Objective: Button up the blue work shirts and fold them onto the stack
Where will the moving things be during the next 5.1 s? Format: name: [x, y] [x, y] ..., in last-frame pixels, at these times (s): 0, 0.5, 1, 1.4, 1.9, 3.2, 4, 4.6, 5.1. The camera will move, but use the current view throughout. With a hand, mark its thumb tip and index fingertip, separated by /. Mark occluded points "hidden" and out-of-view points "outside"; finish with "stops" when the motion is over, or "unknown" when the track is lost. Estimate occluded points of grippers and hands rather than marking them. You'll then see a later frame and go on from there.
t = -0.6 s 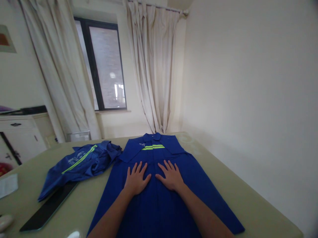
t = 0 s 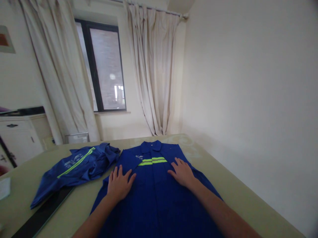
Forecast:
blue work shirt with reflective stripes: [155, 190] [154, 187] [154, 187] [154, 185] [153, 173] stops
left hand: [136, 177]/[132, 171] [133, 177]/[132, 172] [91, 156]/[84, 152] [158, 205]/[156, 186] [151, 182]/[153, 171] [156, 200]/[158, 189] [150, 189]/[153, 187] [151, 188]/[156, 188] [160, 198]/[160, 203]
right hand: [168, 172]/[171, 165] [171, 169]/[171, 169] [201, 154]/[203, 153] [158, 200]/[154, 186] [153, 168]/[151, 162] [158, 187]/[158, 191] [157, 194]/[156, 185] [156, 188]/[160, 187] [168, 170]/[169, 177]

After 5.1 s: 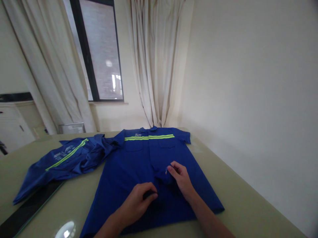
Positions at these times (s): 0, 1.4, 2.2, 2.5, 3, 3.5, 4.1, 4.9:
left hand: [157, 195]/[157, 199] [149, 183]/[154, 181] [150, 180]/[152, 174] [150, 176]/[150, 172] [148, 177]/[150, 173] [150, 178]/[152, 176] stops
right hand: [167, 166]/[168, 172] [155, 184]/[155, 186] [154, 184]/[153, 182] [153, 180]/[152, 180] [154, 181]/[150, 183] [154, 182]/[152, 181] [154, 185]/[153, 182] [153, 180]/[155, 183]

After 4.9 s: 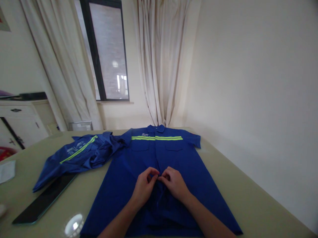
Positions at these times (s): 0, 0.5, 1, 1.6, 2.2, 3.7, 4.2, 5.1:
blue work shirt with reflective stripes: [157, 167] [157, 169] [159, 172] [158, 175] [157, 175] [159, 182] [162, 185] [161, 190]
left hand: [156, 174]/[159, 173] [161, 185]/[158, 171] [156, 169]/[155, 172] [155, 168]/[157, 171] [154, 166]/[156, 168] [154, 163]/[156, 165] [158, 171]/[163, 164] [157, 167]/[158, 165]
right hand: [159, 177]/[162, 180] [163, 172]/[160, 170] [168, 169]/[163, 167] [160, 167]/[159, 168] [159, 169]/[158, 171] [159, 165]/[157, 167] [166, 165]/[162, 160] [161, 168]/[160, 167]

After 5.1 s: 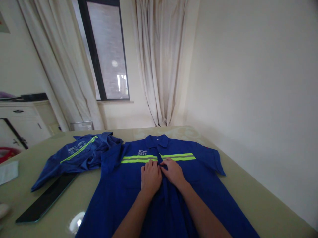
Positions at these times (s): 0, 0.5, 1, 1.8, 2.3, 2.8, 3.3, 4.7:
blue work shirt with reflective stripes: [161, 188] [160, 190] [160, 189] [159, 190] [161, 191] [165, 200] [162, 199] [168, 200]
left hand: [157, 166]/[158, 164] [156, 163]/[158, 164] [156, 163]/[157, 164] [154, 161]/[156, 162] [157, 167]/[161, 160] [164, 194]/[164, 180] [157, 162]/[158, 160] [170, 198]/[179, 187]
right hand: [161, 167]/[160, 166] [160, 163]/[159, 165] [159, 162]/[159, 165] [159, 164]/[158, 164] [164, 163]/[163, 161] [161, 162]/[160, 160] [160, 161]/[159, 163] [175, 155]/[173, 150]

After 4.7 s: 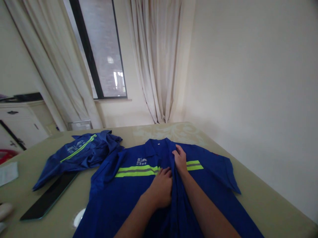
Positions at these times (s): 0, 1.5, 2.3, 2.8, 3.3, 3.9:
blue work shirt with reflective stripes: [168, 193] [110, 167] stops
left hand: [170, 191]/[178, 181] [159, 177]/[163, 166] stops
right hand: [174, 150]/[172, 145] [165, 167]/[159, 160] [162, 170]/[158, 163] stops

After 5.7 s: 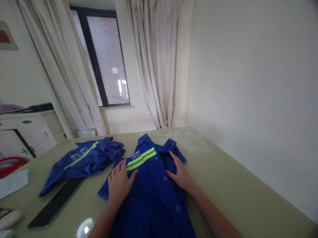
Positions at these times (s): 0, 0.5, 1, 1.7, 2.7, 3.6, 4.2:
blue work shirt with reflective stripes: [148, 187] [159, 195] [161, 208] [161, 189] [155, 189] [160, 179] [165, 182]
left hand: [136, 167]/[130, 161] [134, 164]/[136, 163] [152, 186]/[153, 171] [153, 192]/[153, 177] [147, 190]/[152, 184] [147, 137]/[148, 135] [159, 192]/[153, 174]
right hand: [165, 169]/[170, 152] [181, 158]/[183, 151] [176, 182]/[174, 179] [205, 178]/[201, 158] [191, 198]/[188, 179] unknown

